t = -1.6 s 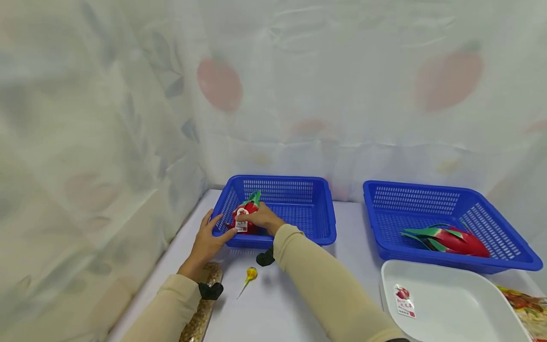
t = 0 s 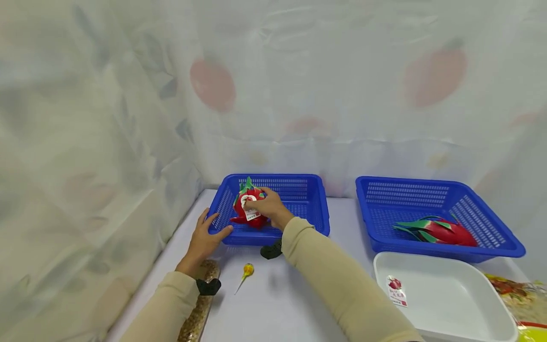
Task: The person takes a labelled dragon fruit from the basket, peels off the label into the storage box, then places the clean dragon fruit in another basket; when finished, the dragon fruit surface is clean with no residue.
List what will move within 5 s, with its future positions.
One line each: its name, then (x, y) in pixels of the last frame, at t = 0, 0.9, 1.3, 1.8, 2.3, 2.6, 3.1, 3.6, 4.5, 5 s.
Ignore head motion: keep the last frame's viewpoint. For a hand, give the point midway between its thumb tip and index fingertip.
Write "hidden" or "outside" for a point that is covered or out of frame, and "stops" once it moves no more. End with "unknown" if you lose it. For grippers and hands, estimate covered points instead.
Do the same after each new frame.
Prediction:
red dragon fruit with green tips: (250, 208) (273, 218) (288, 241) (299, 267) (301, 289) (302, 295) (302, 298) (304, 292) stops
white and red fruit label sticker: (250, 207) (280, 224) (298, 249) (310, 274) (316, 297) (317, 302) (315, 303) (320, 294) stops
right hand: (244, 197) (269, 209) (286, 231) (296, 258) (301, 282) (303, 288) (303, 292) (307, 285) stops

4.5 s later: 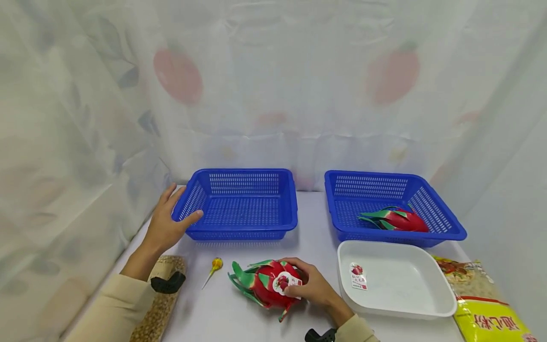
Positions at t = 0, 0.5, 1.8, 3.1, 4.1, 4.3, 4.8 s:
left hand: (185, 199) (204, 219) (256, 271) (277, 284) stops

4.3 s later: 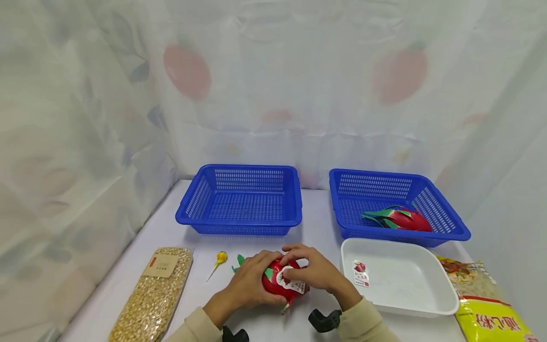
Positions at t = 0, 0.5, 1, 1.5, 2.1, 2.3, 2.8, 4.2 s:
white and red fruit label sticker: (291, 279) (291, 281) (301, 282) (324, 242) (370, 236) (380, 240) (383, 253) (386, 273)
right hand: (276, 272) (278, 274) (290, 270) (323, 233) (375, 230) (385, 235) (383, 244) (379, 273)

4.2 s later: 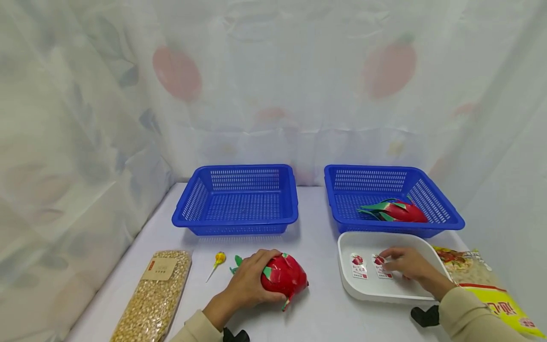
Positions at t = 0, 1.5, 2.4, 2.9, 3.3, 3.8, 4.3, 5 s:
red dragon fruit with green tips: (280, 276) (281, 276) (282, 276) (281, 276) (282, 276) (281, 277) (281, 273) (298, 242)
left hand: (278, 276) (278, 276) (278, 276) (279, 277) (278, 278) (277, 279) (277, 275) (293, 241)
right hand: (377, 266) (383, 252) (417, 202) (446, 190) (449, 203) (440, 215) (437, 217) (435, 217)

